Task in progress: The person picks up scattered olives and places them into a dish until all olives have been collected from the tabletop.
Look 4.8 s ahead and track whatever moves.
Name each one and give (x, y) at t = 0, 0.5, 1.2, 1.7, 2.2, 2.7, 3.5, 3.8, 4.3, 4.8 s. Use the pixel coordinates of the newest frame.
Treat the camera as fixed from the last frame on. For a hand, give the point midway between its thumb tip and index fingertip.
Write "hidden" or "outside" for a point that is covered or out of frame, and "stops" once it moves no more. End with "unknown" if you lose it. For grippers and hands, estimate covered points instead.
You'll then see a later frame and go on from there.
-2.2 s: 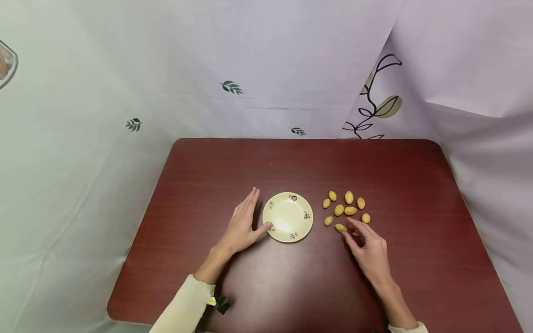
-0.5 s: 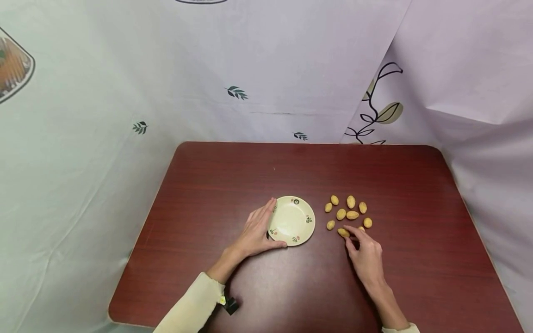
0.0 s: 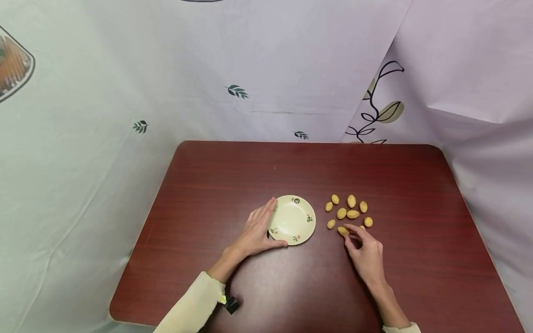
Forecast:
yellow olive: (343, 231) (341, 229) (336, 223) (331, 218) (323, 217) (312, 216) (295, 215) (292, 215) (289, 216) (288, 217)
right hand: (345, 234) (343, 232) (336, 225) (330, 221) (321, 218) (311, 218) (293, 217) (289, 217) (286, 218) (285, 218)

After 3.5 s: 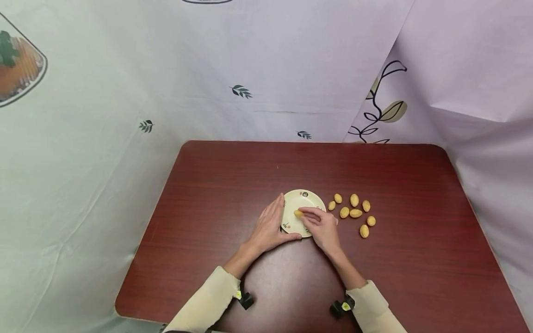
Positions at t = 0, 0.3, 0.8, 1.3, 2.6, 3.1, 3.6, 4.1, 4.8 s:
right hand: (296, 216) (292, 216) (289, 217) (287, 217) (286, 219) (286, 218) (288, 217) (296, 212) (331, 213)

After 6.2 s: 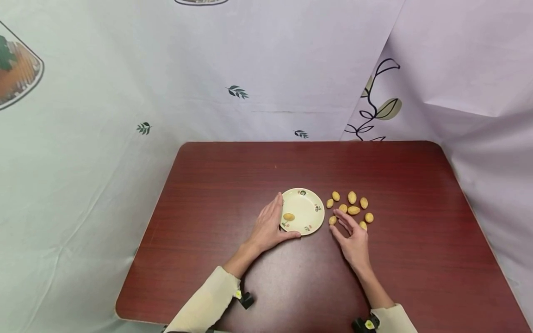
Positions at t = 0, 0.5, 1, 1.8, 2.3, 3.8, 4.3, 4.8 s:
yellow olive: (332, 220) (332, 220) (332, 220) (333, 220) (334, 219) (330, 218) (321, 214) (314, 212)
right hand: (331, 220) (331, 221) (331, 220) (332, 220) (332, 220) (327, 217) (320, 214) (311, 213)

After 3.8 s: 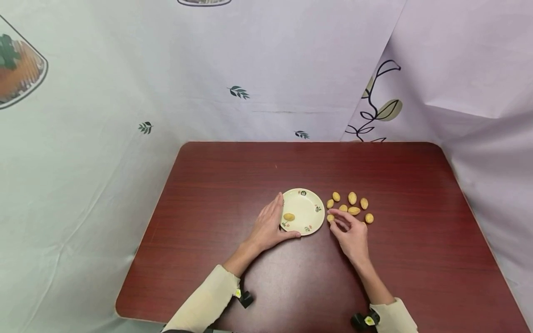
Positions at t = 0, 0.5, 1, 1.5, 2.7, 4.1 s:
yellow olive: (331, 218) (322, 213) (315, 212) (309, 209) (298, 207) (291, 211)
right hand: (328, 217) (320, 214) (312, 213) (306, 210) (292, 207) (288, 211)

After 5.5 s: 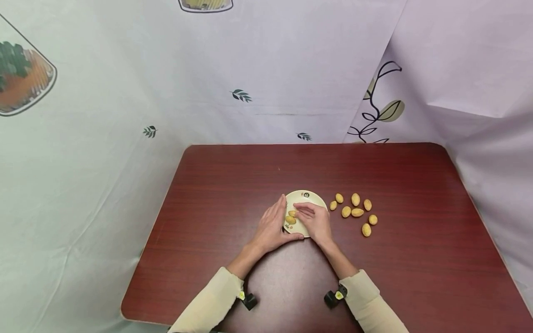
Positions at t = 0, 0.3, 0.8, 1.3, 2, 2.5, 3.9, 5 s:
yellow olive: (346, 212) (346, 212) (346, 212) (346, 212) (346, 212) (346, 212) (332, 217) (335, 216)
right hand: (292, 211) (294, 208) (306, 206) (333, 205) (349, 211) (348, 211) (336, 217) (332, 217)

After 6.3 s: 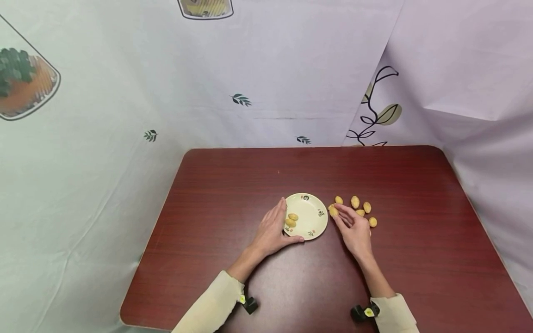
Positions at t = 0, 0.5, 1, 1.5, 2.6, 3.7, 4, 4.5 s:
yellow olive: (333, 212) (324, 208) (314, 207) (306, 208) (295, 208) stops
right hand: (332, 212) (322, 207) (312, 207) (302, 206) (292, 209) stops

